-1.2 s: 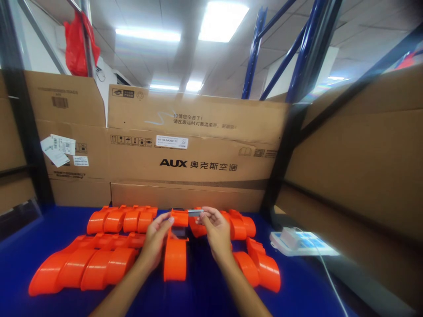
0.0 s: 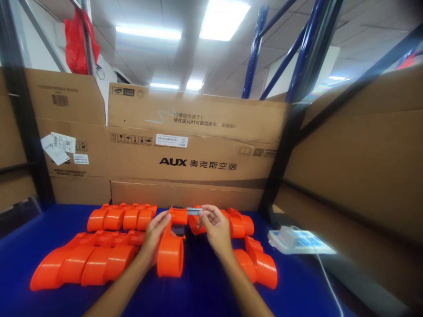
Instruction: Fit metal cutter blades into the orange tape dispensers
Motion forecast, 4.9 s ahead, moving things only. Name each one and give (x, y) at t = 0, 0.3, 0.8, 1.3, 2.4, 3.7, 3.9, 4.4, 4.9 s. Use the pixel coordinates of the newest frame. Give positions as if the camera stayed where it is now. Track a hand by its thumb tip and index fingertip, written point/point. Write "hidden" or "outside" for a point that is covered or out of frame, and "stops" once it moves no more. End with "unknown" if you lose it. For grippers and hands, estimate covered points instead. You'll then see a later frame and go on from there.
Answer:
orange tape dispenser: (171, 247) (172, 244) (169, 245) (172, 248) (174, 249) (166, 243) (169, 244) (179, 252) (186, 257)
metal cutter blade: (194, 210) (193, 210) (193, 211) (192, 212) (181, 210) (174, 205) (175, 205) hidden hidden
glossy black plastic clip: hidden hidden hidden hidden hidden (185, 240) (194, 215) (184, 213) (182, 216)
left hand: (170, 215)/(172, 212) (170, 213)/(172, 209) (172, 214)/(173, 210) (174, 215)/(176, 210) (176, 217)/(177, 210) (167, 211)/(169, 209) (169, 212)/(170, 208) (177, 218)/(175, 211) (181, 222)/(182, 214)
right hand: (200, 212)/(202, 207) (198, 214)/(197, 209) (198, 214)/(196, 210) (198, 214)/(196, 211) (190, 220)/(186, 213) (193, 240)/(189, 236) (201, 217)/(199, 214) (196, 219)/(193, 211) (194, 220)/(188, 213)

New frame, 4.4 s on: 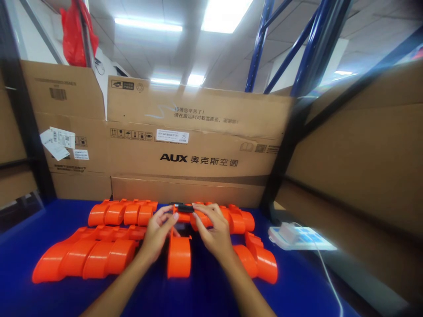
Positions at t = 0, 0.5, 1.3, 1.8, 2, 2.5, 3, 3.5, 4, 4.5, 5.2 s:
orange tape dispenser: (179, 247) (187, 251) (173, 248) (169, 242) (171, 243) (175, 248) stops
glossy black plastic clip: (184, 209) (182, 212) (176, 209) (170, 206) (171, 207) (176, 209) stops
right hand: (197, 214)/(193, 207) (194, 215)/(189, 209) (199, 241)/(191, 233) (192, 237)/(190, 237) (192, 224)/(190, 223) (197, 211)/(194, 205) (194, 211)/(198, 208) (189, 217)/(191, 214) (190, 221)/(190, 225) (189, 223)/(187, 217) (189, 222)/(185, 206)

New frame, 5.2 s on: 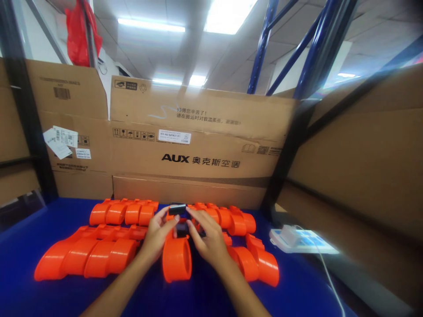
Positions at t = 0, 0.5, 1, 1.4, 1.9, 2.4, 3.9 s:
orange tape dispenser: (176, 249) (175, 252) (177, 259) (173, 261) (161, 243) (162, 248) (169, 247)
small blue plastic side piece: (187, 213) (187, 213) (187, 221) (186, 223) (154, 203) (156, 206) (159, 208)
left hand: (181, 216)/(179, 207) (181, 218)/(179, 201) (182, 223)/(190, 212) (185, 223)/(191, 215) (155, 204)/(168, 200) (157, 205)/(170, 200) (161, 207)/(169, 199)
right hand: (191, 223)/(187, 207) (200, 212)/(196, 200) (192, 219)/(190, 210) (187, 221)/(190, 217) (187, 245)/(183, 234) (195, 237)/(190, 236) (196, 215)/(188, 218)

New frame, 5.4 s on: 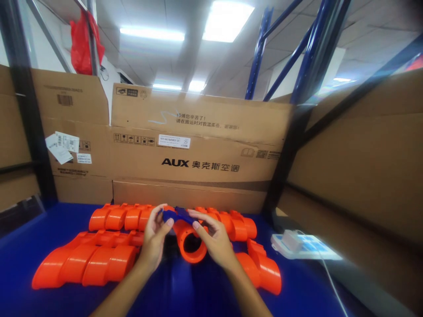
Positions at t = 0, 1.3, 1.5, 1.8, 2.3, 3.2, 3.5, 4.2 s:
orange tape dispenser: (186, 236) (169, 223) (164, 223) (164, 224) (162, 223) (176, 220) (155, 212) (161, 222)
small blue plastic side piece: (169, 216) hidden hidden hidden hidden (173, 192) (168, 194) hidden
large blue plastic side cover: (186, 217) (188, 228) (183, 227) (182, 228) (180, 229) (185, 208) hidden hidden
left hand: (171, 218)/(165, 206) (173, 218)/(163, 210) (174, 216)/(163, 211) (174, 215)/(165, 212) (172, 215)/(162, 212) (179, 217)/(174, 203) (165, 206)/(160, 195) (172, 208)/(166, 206)
right hand: (195, 223)/(191, 213) (188, 241)/(187, 214) (188, 240)/(186, 214) (188, 240)/(186, 214) (187, 242)/(185, 216) (202, 220)/(193, 207) (211, 215)/(196, 213) (212, 216)/(196, 215)

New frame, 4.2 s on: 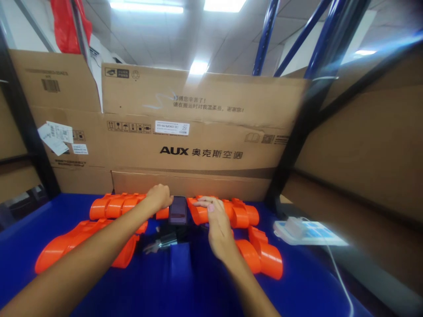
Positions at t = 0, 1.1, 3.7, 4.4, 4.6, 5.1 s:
orange tape dispenser: hidden (169, 203) (151, 226) (171, 237) stops
metal cutter blade: hidden hidden (175, 213) (195, 200) stops
left hand: (173, 196)/(167, 194) (171, 225)/(184, 190) (157, 195)/(159, 194) (175, 204)/(177, 202) stops
right hand: (212, 205)/(195, 203) (204, 201)/(199, 191) (179, 215)/(180, 216) (203, 200)/(204, 197) stops

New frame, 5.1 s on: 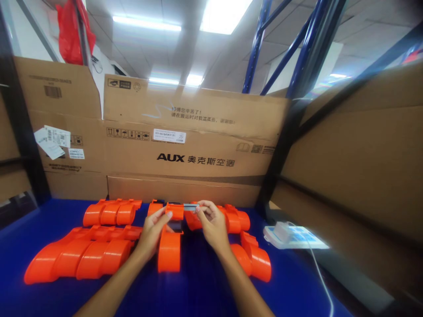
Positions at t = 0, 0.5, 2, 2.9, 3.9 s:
metal cutter blade: (190, 207) (191, 207) (182, 206) (170, 201) hidden
glossy black plastic clip: hidden hidden hidden (183, 235) (178, 210)
left hand: (172, 212)/(173, 207) (173, 213)/(177, 207) (173, 213)/(173, 210) (165, 208)/(167, 215) (176, 215)/(176, 209)
right hand: (197, 207)/(198, 205) (197, 207)/(199, 205) (191, 211)/(189, 208) (184, 236)/(181, 228) (188, 216)/(187, 210)

